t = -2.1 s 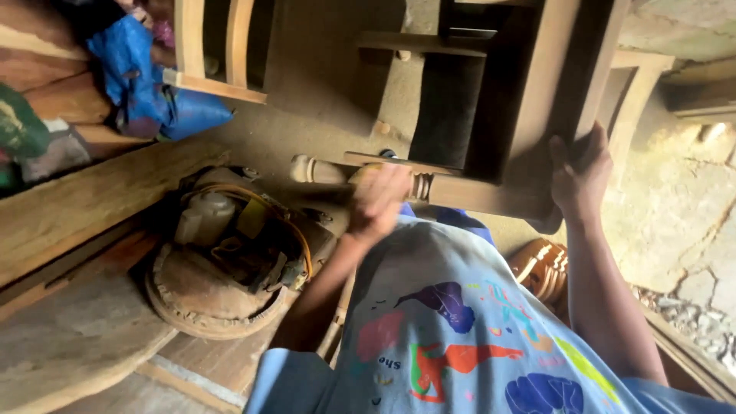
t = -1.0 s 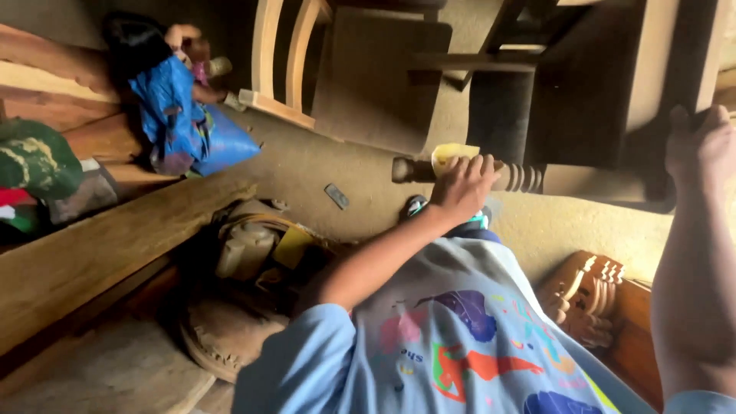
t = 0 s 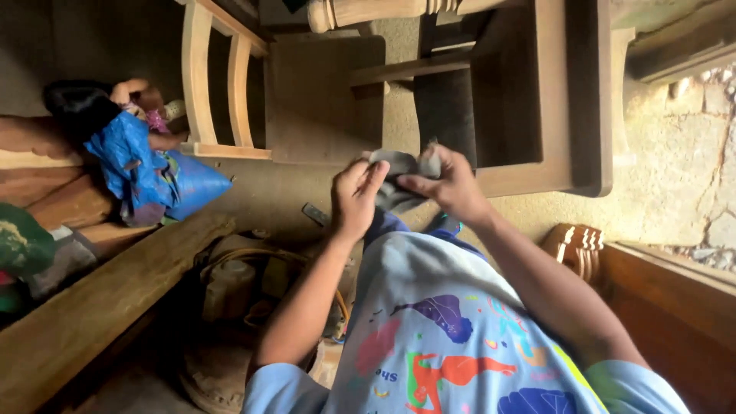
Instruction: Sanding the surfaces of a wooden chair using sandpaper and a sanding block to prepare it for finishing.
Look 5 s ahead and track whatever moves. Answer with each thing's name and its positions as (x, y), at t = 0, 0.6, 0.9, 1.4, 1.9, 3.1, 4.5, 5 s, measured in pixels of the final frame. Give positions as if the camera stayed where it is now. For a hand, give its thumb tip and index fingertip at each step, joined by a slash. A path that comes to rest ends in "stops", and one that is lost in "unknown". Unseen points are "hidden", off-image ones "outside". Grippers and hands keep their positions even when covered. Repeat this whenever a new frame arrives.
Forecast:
wooden chair with turned front legs: (517, 92) (469, 102) (466, 104) (425, 93) (444, 94) (466, 93) (484, 90) (494, 98)
yellow-backed sandpaper sheet: (399, 175) (337, 192) (332, 181) (307, 180) (316, 187) (361, 179) (456, 211) (441, 149)
left hand: (381, 166)/(382, 164) (309, 167)/(334, 169) (306, 163)/(336, 166) (279, 155)/(322, 156) (281, 158)/(327, 161) (323, 151)/(343, 157) (380, 200)/(375, 168) (382, 203)/(380, 175)
right hand: (402, 188)/(416, 166) (344, 200)/(330, 176) (325, 191)/(322, 167) (297, 213)/(320, 184) (306, 211)/(329, 190) (375, 190)/(375, 164) (472, 233)/(464, 192) (457, 185)/(451, 149)

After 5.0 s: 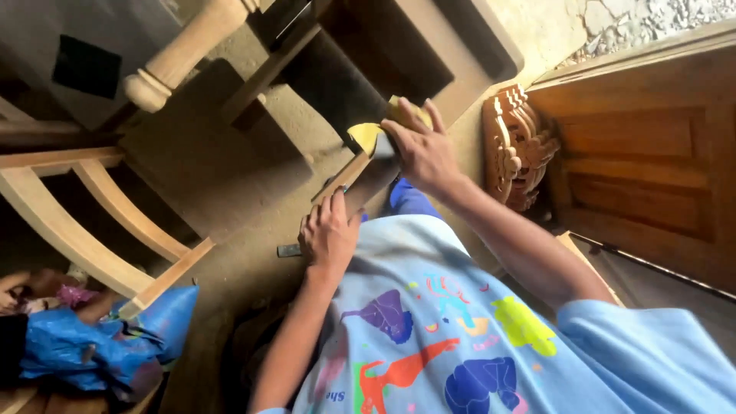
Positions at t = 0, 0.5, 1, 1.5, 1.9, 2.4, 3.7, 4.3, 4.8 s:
wooden chair with turned front legs: (391, 52) (389, 51) (377, 63) (354, 68) (373, 68) (342, 88) (393, 28) (418, 20) (389, 15)
yellow-backed sandpaper sheet: (382, 132) (393, 147) (350, 184) (364, 180) (350, 192) (363, 166) (468, 65) (482, 117) (443, 45)
left hand: (364, 214)/(342, 192) (360, 215)/(339, 189) (354, 215)/(339, 214) (353, 218)/(331, 198) (341, 232)/(320, 221) (280, 219)/(311, 211) (414, 174)/(395, 137) (448, 145)/(437, 98) (445, 140)/(424, 109)
right hand: (417, 152)/(392, 127) (422, 166)/(407, 143) (373, 182)/(351, 167) (392, 191)/(352, 176) (377, 201)/(345, 191) (381, 174)/(360, 172) (473, 100)/(462, 73) (508, 120)/(486, 96) (452, 75)/(451, 13)

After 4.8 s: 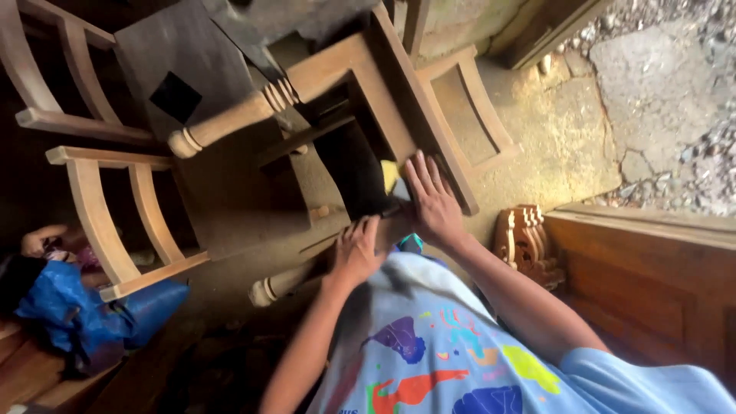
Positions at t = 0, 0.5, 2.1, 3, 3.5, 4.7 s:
wooden chair with turned front legs: (368, 144) (357, 138) (382, 125) (387, 131) (391, 134) (394, 154)
yellow-backed sandpaper sheet: (396, 181) (380, 181) (454, 152) (442, 133) (417, 56) (455, 228)
left hand: (386, 252)/(378, 220) (382, 248)/(372, 221) (420, 164)/(408, 177) (416, 166)/(395, 174) (414, 172)/(391, 177) (419, 243)/(408, 208)
right hand: (399, 204)/(406, 160) (385, 197)/(380, 154) (455, 131)/(430, 121) (460, 144)/(443, 143) (426, 103)/(405, 84) (456, 242)/(455, 216)

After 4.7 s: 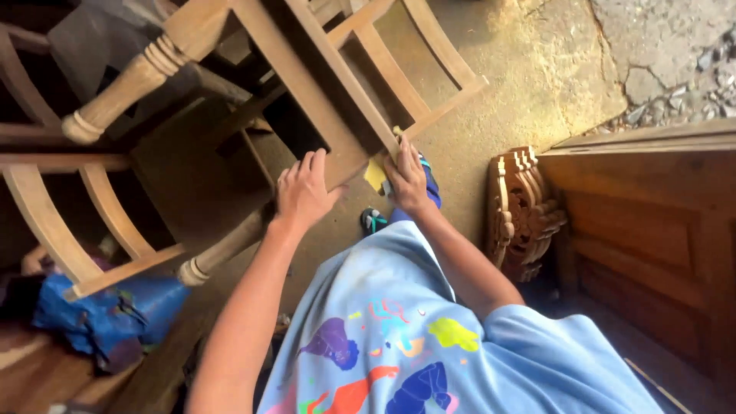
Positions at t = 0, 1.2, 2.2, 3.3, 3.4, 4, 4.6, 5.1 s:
wooden chair with turned front legs: (287, 92) (292, 85) (273, 77) (251, 49) (254, 57) (259, 70) (258, 45) (250, 50)
yellow-backed sandpaper sheet: (382, 168) (441, 143) (333, 93) (241, 24) outside outside outside (111, 53)
left hand: (341, 190)/(322, 152) (344, 186)/(322, 150) (341, 184)/(325, 148) (286, 26)/outside outside outside outside (154, 24)/(135, 9)
right hand: (384, 183)/(381, 154) (424, 158)/(450, 126) (340, 115)/(331, 65) outside (279, 16)/outside (285, 17)/outside outside (272, 6)/outside

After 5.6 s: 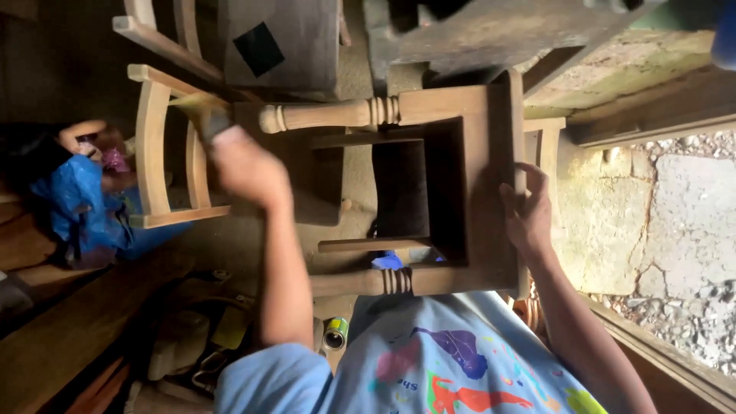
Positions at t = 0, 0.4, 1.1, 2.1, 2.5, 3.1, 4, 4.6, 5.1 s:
wooden chair with turned front legs: (454, 190) (436, 189) (442, 195) (441, 192) (443, 193) (440, 196) (436, 192) (449, 194) (442, 197)
yellow-backed sandpaper sheet: (207, 117) (253, 108) (224, 109) (289, 120) (288, 119) (241, 123) (281, 149) (264, 123) (248, 98)
left hand: (248, 142)/(255, 143) (305, 121)/(299, 109) (226, 119)/(229, 122) (290, 148)/(277, 126) (293, 146)/(281, 127) (338, 133)/(311, 103) (277, 168)/(263, 152) (303, 144)/(301, 141) (240, 118)/(246, 96)
right hand: (503, 187)/(522, 164) (496, 192)/(508, 171) (500, 188)/(516, 168) (499, 189)/(516, 173) (503, 188)/(520, 172) (501, 188)/(519, 174) (494, 183)/(512, 184) (503, 178)/(512, 189) (507, 185)/(524, 215)

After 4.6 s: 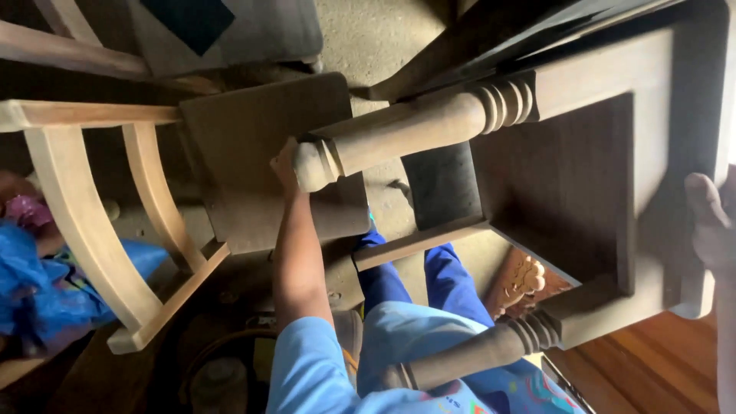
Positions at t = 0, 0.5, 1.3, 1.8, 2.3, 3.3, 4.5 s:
wooden chair with turned front legs: (575, 195) (563, 201) (594, 212) (604, 210) (623, 220) (655, 221) (614, 210)
yellow-backed sandpaper sheet: (313, 185) (286, 160) (480, 150) (575, 117) (654, 90) (613, 92) (718, 191)
left hand: (305, 145)/(298, 138) (277, 197)/(287, 160) (451, 164)/(482, 142) (540, 137)/(576, 93) (598, 115)/(673, 63) (607, 128)/(651, 98) (683, 206)/(711, 165)
right hand: (698, 173)/(694, 180) (687, 177)/(714, 214) (692, 177)/(708, 198) (699, 178)/(714, 200) (712, 183)/(720, 202) outside outside

